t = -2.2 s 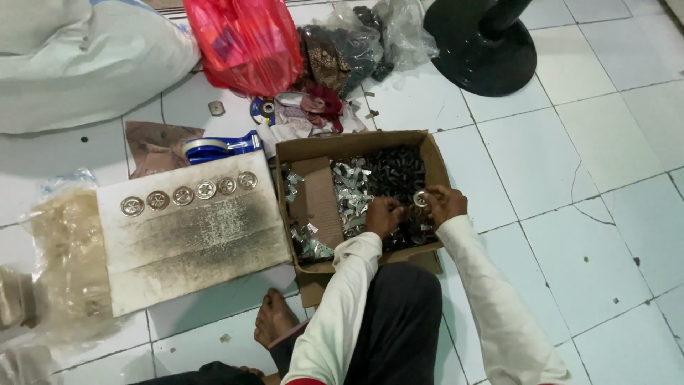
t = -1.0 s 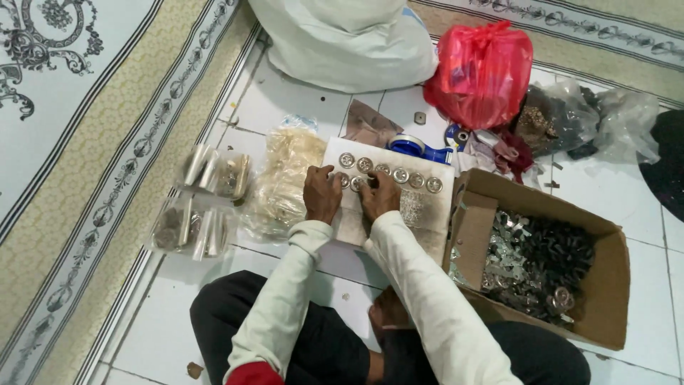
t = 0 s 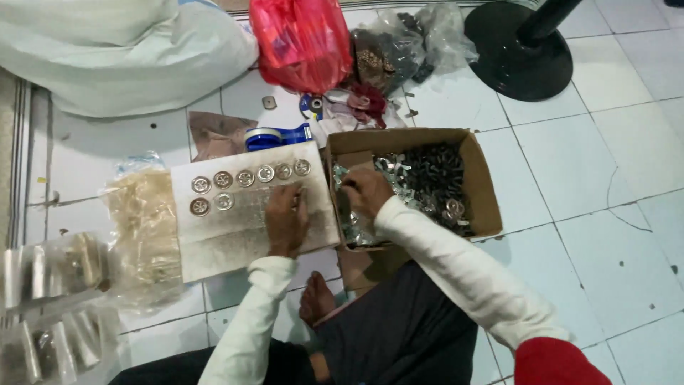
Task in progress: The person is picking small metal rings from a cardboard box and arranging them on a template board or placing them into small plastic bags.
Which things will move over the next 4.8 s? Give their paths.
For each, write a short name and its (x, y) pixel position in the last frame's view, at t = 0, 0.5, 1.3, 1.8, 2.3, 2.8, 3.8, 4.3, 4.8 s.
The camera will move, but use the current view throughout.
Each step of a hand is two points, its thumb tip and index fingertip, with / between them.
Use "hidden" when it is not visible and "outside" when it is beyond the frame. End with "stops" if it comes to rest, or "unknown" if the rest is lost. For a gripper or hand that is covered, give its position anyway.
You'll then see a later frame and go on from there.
round metal ring: hidden hidden (429, 202) (326, 192) (240, 206) (234, 204) (243, 202) stops
round metal ring: hidden hidden (448, 210) (365, 175) (261, 201) stops
left hand: (305, 192)/(303, 185) (431, 217)/(430, 221) (426, 204)/(426, 203) (320, 189)/(321, 188) (234, 211)/(229, 206) (244, 212)/(236, 205) (433, 211)/(433, 211) (434, 215)/(431, 213) (437, 217)/(433, 217)
right hand: (342, 189)/(344, 186) (453, 208)/(452, 197) (446, 192)/(450, 192) (368, 177)/(367, 167) (269, 195)/(269, 185) (258, 208)/(263, 189) (450, 216)/(452, 210) (465, 195)/(470, 193) (466, 207)/(456, 198)

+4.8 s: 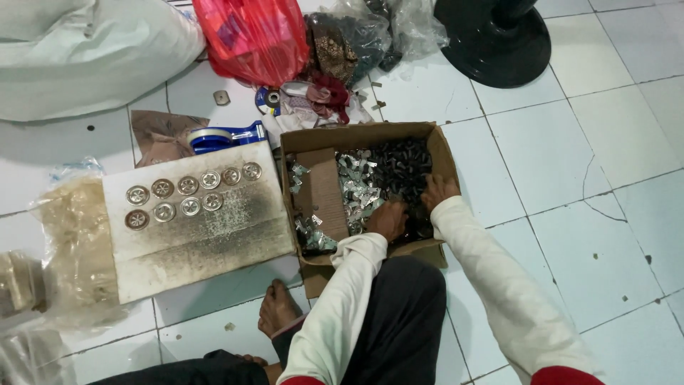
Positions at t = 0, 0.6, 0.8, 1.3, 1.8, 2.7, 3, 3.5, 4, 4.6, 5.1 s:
round metal ring: hidden (413, 197) (412, 197) (287, 193) (240, 200) (246, 191) stops
round metal ring: hidden hidden (430, 203) (325, 181) (265, 191) stops
left hand: (405, 215)/(402, 215) (407, 200)/(406, 194) (408, 199)/(406, 194) (280, 191)/(282, 190) (235, 198)/(228, 193) (296, 200)/(300, 196) (382, 225)/(383, 226) (401, 234)/(400, 234) (391, 233)/(396, 235) (364, 207)/(368, 202) (376, 211)/(377, 214)
right hand: (439, 204)/(430, 194) (416, 199)/(420, 193) (426, 191)/(426, 190) (330, 180)/(326, 172) (274, 186)/(269, 172) (353, 166)/(352, 158) (433, 217)/(437, 210) (431, 225)/(436, 222) (428, 223)/(421, 204) (429, 197)/(429, 192) (421, 187)/(430, 190)

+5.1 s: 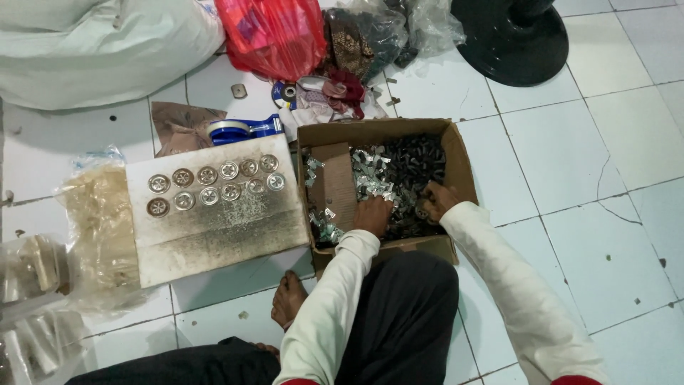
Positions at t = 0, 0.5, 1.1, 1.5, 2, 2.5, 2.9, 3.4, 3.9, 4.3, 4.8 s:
round metal ring: hidden hidden (374, 199) (203, 227) (173, 227) (171, 229) (154, 238) stops
round metal ring: hidden (421, 209) (399, 190) (250, 210) (189, 225) (177, 233) stops
left hand: (381, 211)/(382, 214) (388, 208)/(387, 209) (368, 197)/(370, 195) (190, 235)/(191, 231) (160, 234)/(152, 227) (170, 235)/(156, 228) (319, 217)/(324, 209) (374, 227)/(376, 226) (333, 210)/(328, 200) (369, 212)/(366, 211) (378, 200)/(378, 199)
right hand: (427, 187)/(436, 191) (427, 197)/(425, 190) (404, 185)/(402, 179) (263, 205)/(263, 196) (202, 222)/(206, 210) (204, 223)/(208, 208) (405, 196)/(405, 184) (416, 219)/(411, 205) (433, 199)/(430, 190) (406, 198)/(397, 189) (413, 192)/(413, 186)

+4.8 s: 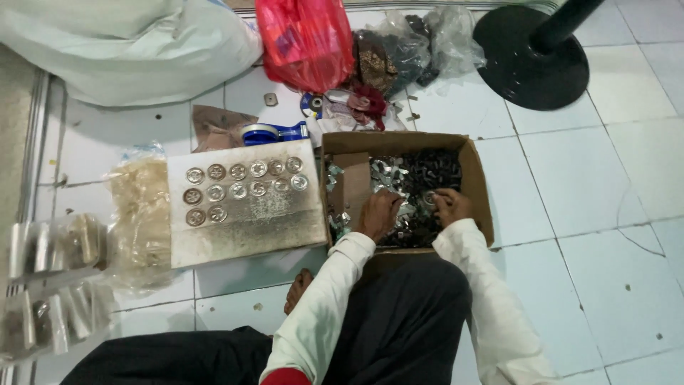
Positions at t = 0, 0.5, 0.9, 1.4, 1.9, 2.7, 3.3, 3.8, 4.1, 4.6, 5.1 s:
round metal ring: (400, 203) (257, 211) (233, 211) stops
round metal ring: (430, 198) (312, 203) (256, 209) stops
round metal ring: hidden hidden hidden hidden hidden hidden hidden (375, 203) (288, 208) (277, 209) (282, 207)
round metal ring: hidden hidden hidden hidden hidden hidden hidden (393, 196) (312, 204) (296, 208) (302, 206)
left hand: (400, 200)/(400, 200) (255, 214)/(252, 211) (231, 213)/(230, 211) (256, 206)/(257, 198) (379, 220)/(381, 212) (384, 221)/(385, 210) (389, 225)/(392, 221) (369, 205)/(372, 198) (282, 212)/(282, 208) (279, 216)/(277, 209) (304, 215)/(306, 210)
right hand: (435, 198)/(436, 192) (322, 199)/(322, 190) (260, 207)/(264, 198) (322, 188)/(318, 181) (395, 230)/(390, 219) (398, 230)/(398, 219) (425, 224)/(428, 221) (400, 194)/(397, 187) (318, 203)/(317, 192) (303, 213)/(298, 200) (353, 174)/(350, 169)

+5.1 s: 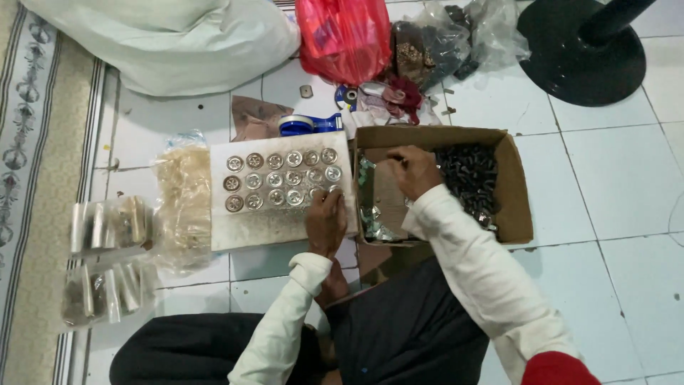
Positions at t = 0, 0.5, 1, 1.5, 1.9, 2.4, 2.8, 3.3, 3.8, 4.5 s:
round metal ring: hidden hidden hidden (441, 202) (432, 204) (428, 197) (311, 227) (272, 229) (276, 227) (260, 237)
round metal ring: hidden hidden hidden hidden (448, 206) (454, 188) (338, 212) (297, 223) (295, 222) (283, 232)
left hand: (340, 200)/(342, 196) (415, 197)/(411, 203) (419, 213)/(418, 207) (432, 204)/(432, 198) (429, 203)/(428, 202) (426, 193)/(424, 191) (313, 221)/(312, 212) (287, 218)/(283, 213) (289, 220)/(288, 214) (221, 220)/(220, 218)
right hand: (390, 161)/(387, 156) (431, 205)/(426, 198) (432, 221)/(433, 207) (443, 201)/(442, 193) (450, 206)/(451, 199) (458, 189)/(458, 183) (350, 199)/(348, 191) (315, 213)/(313, 205) (314, 217)/(315, 212) (308, 210)/(310, 205)

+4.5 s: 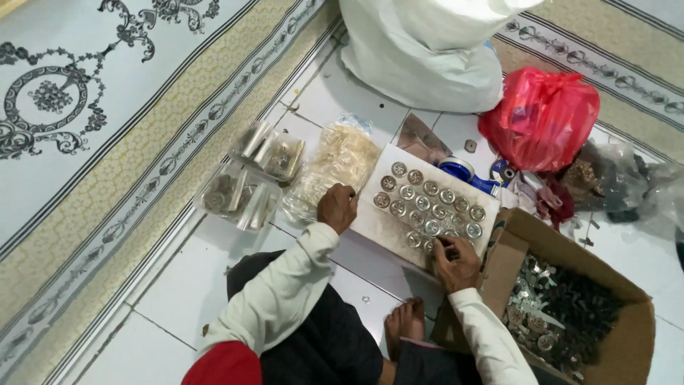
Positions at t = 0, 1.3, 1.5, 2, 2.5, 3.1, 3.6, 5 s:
small clear plastic bag: hidden (327, 185) (334, 179) (357, 191) (370, 208) stops
left hand: (353, 200)/(351, 197) (327, 171)/(316, 156) (321, 161)/(320, 150) (331, 177)/(323, 168) (389, 222)/(380, 211) (383, 221)/(388, 218) (381, 219)/(386, 219) (367, 210)/(368, 206)
right hand: (436, 241)/(440, 238) (327, 207)/(338, 184) (350, 201)/(375, 186) (384, 211)/(387, 201) (382, 219)/(385, 214) (396, 218)/(393, 225) (391, 224)/(394, 216) (388, 220)/(379, 215)

